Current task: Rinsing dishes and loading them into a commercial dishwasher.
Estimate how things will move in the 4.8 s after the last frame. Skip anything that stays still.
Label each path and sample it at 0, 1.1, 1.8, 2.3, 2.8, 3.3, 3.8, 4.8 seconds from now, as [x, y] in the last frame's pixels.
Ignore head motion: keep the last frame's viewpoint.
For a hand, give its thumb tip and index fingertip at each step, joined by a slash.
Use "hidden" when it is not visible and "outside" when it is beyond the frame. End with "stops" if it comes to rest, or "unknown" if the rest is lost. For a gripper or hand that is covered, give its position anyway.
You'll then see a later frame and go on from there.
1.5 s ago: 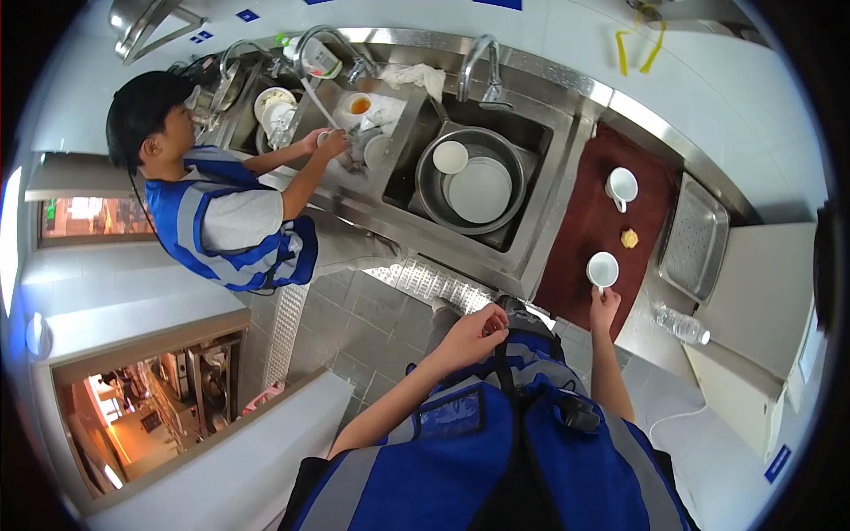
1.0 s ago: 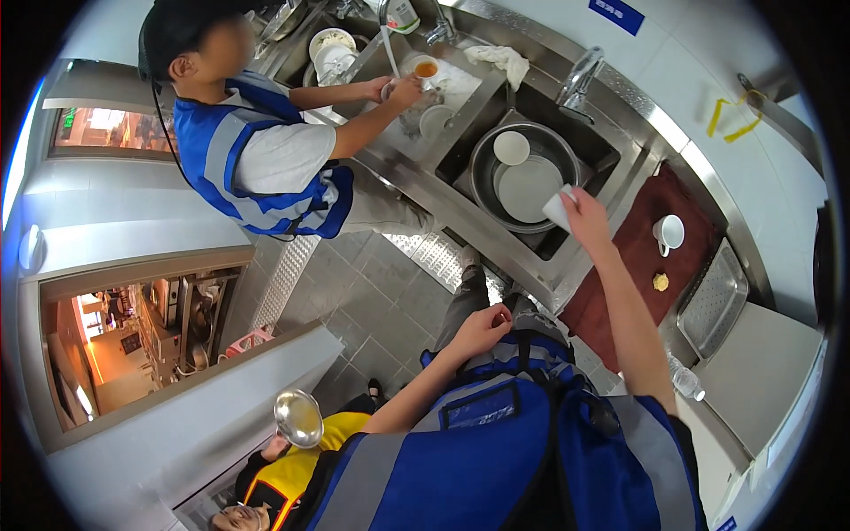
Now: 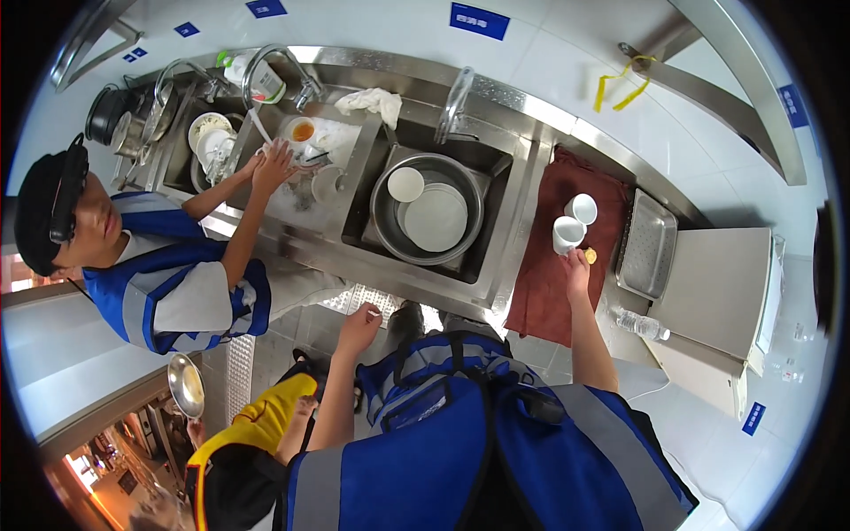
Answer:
white cup with handle: [568, 235] [574, 251] stops
small white bowl: [405, 185] [405, 185] [399, 183] [413, 188] [413, 189] [418, 174] [422, 183] [409, 156]
left hand: [380, 318]/[376, 313] [390, 351]/[385, 345] [400, 205]/[400, 213] [411, 200]/[416, 198] [410, 203]/[414, 205] [409, 187]/[403, 179] [416, 195]/[417, 197] [389, 166]/[378, 142]
right hand: [573, 249]/[568, 252] [582, 265]/[577, 259] [556, 320]/[552, 319] [540, 338]/[537, 341] [416, 278]/[412, 275] [490, 297]/[488, 298] [478, 313]/[476, 314] [519, 318]/[515, 318]

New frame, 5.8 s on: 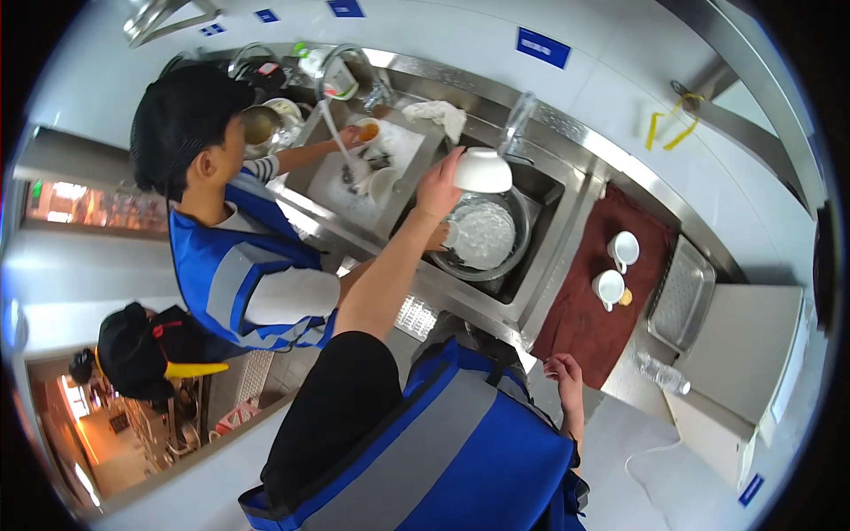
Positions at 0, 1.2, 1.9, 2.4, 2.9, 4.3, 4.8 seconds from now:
small white bowl: [482, 170] [601, 327] [611, 330] stops
white cup with handle: [449, 235] [449, 235] [449, 235] [455, 232] [478, 210] [484, 224] [439, 181]
left hand: [455, 181]/[460, 149] [581, 327]/[584, 326] [463, 259]/[460, 250] [450, 244]/[464, 223] [471, 227]/[482, 200] [484, 240]/[494, 203] [443, 208]/[475, 196]
right hand: [557, 360]/[552, 359] [580, 428]/[575, 424] [597, 406]/[590, 402] [524, 459]/[520, 455] [525, 424]/[519, 421] [531, 410]/[526, 405] [542, 409]/[536, 403]

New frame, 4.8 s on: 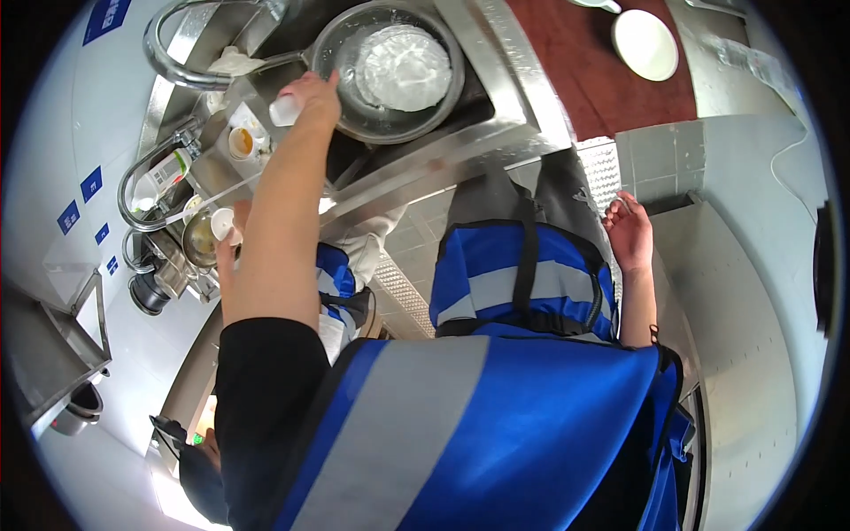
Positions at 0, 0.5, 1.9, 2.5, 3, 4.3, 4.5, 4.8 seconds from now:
white cup with handle: [286, 110] [416, 88] [669, 96] [682, 94] stops
left hand: [317, 117]/[329, 67] [455, 114]/[388, 53] [659, 149]/[671, 105] [309, 227]/[297, 218] [356, 146]/[351, 137] [375, 92]/[371, 97] [373, 91]/[374, 89] [376, 87]/[374, 80]
right hand: [632, 200]/[620, 193] [681, 206]/[672, 199] [672, 191]/[662, 189] [688, 131]/[679, 132] [612, 171]/[606, 171] [567, 314]/[564, 307] [560, 310]/[557, 304] [556, 308]/[553, 303]

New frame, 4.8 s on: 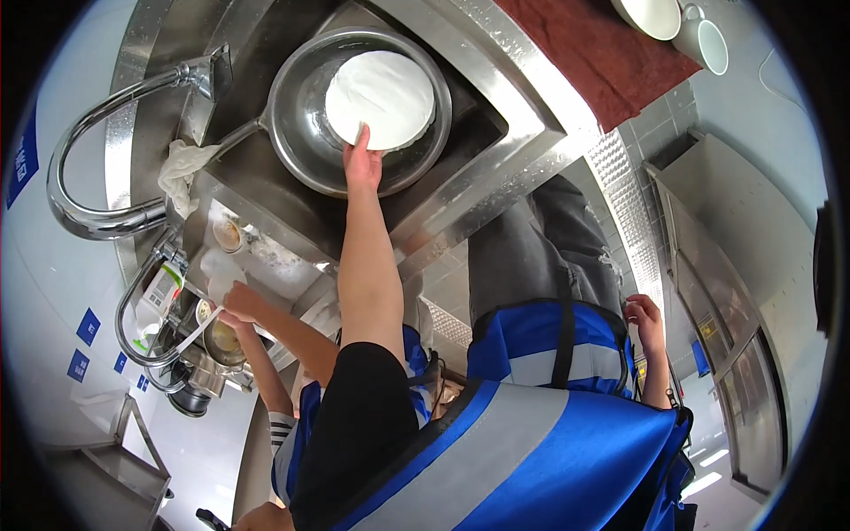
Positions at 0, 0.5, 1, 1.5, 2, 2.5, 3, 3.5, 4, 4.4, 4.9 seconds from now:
round white plate: [380, 101] [329, 103] [277, 149] [336, 136] [327, 102] [297, 180] [275, 249] [507, 123] [547, 75] [561, 66] [560, 61]
left hand: [364, 128]/[359, 121] [344, 134]/[338, 123] [292, 186]/[278, 183] [344, 163]/[331, 158] [342, 130]/[331, 124] [292, 220]/[280, 203] [298, 268]/[282, 267] [488, 163]/[465, 154] [522, 105]/[502, 96] [529, 94]/[516, 89] unknown
right hand: [633, 304]/[628, 299] [629, 285]/[626, 279] [641, 231]/[638, 232] [638, 231]/[632, 228] [630, 256]/[627, 254] [644, 217]/[639, 216] [676, 174]/[664, 166] [694, 165]/[684, 162] [701, 180]/[689, 176] [691, 186]/[680, 185] [685, 192]/[675, 190]

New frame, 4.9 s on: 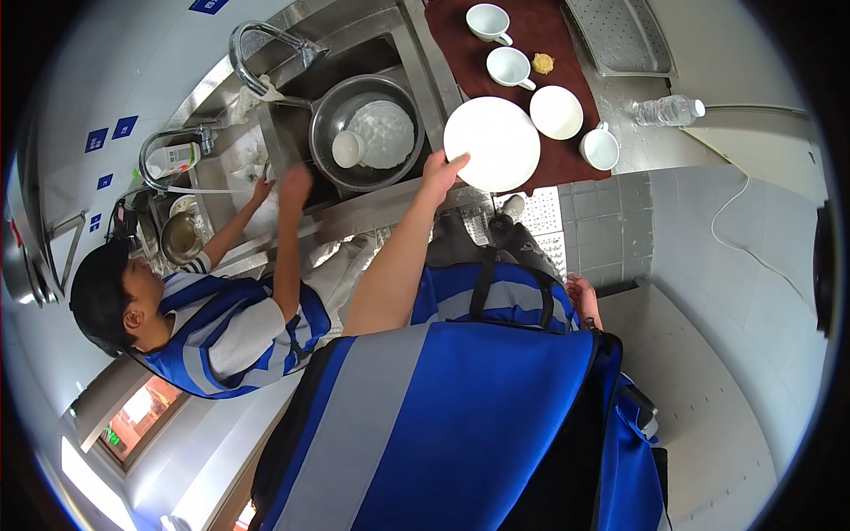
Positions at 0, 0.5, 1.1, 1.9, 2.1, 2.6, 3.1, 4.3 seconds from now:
small white bowl: [348, 149] [348, 149] [349, 139] [348, 132] [351, 120] [352, 119] [365, 117] [333, 112]
right hand: [576, 277]/[568, 275] [575, 278]/[567, 278] [552, 303]/[546, 305] [526, 289]/[521, 290] [526, 290]/[522, 291] [517, 284]/[514, 287] [512, 285]/[509, 287] [513, 266]/[510, 268]

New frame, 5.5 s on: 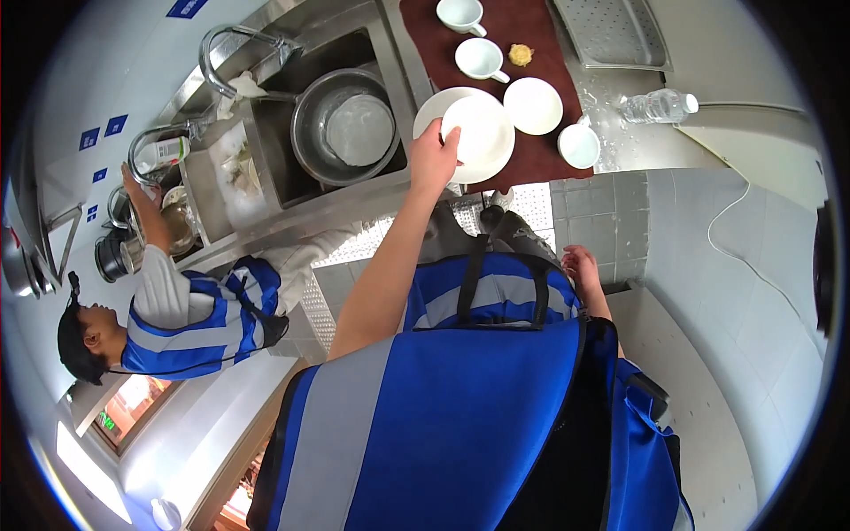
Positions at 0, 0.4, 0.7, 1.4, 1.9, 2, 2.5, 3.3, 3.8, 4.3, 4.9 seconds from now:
small white bowl: [474, 130] [530, 102] [545, 104] stops
round white plate: [360, 130] [360, 130] [360, 130] [360, 130] [377, 135] [375, 134] [375, 136] [361, 117] [352, 135] [353, 115] [304, 128]
left hand: [462, 130]/[456, 124] [510, 102]/[498, 84] [526, 107]/[511, 89] [393, 156]/[387, 148] [353, 146]/[340, 145] [352, 146]/[338, 146] [358, 146]/[355, 148] [349, 135]/[346, 126] [334, 139]/[336, 134] [344, 126]/[341, 118] [279, 146]/[282, 129]
right hand: [573, 250]/[566, 249] [579, 255]/[572, 255] [582, 263]/[574, 262] [563, 278]/[557, 280] [511, 307]/[510, 308] [505, 311]/[505, 310] [485, 309]/[484, 308] [477, 319]/[477, 319] [477, 307]/[476, 309] [486, 309]/[482, 310] [512, 265]/[507, 265]

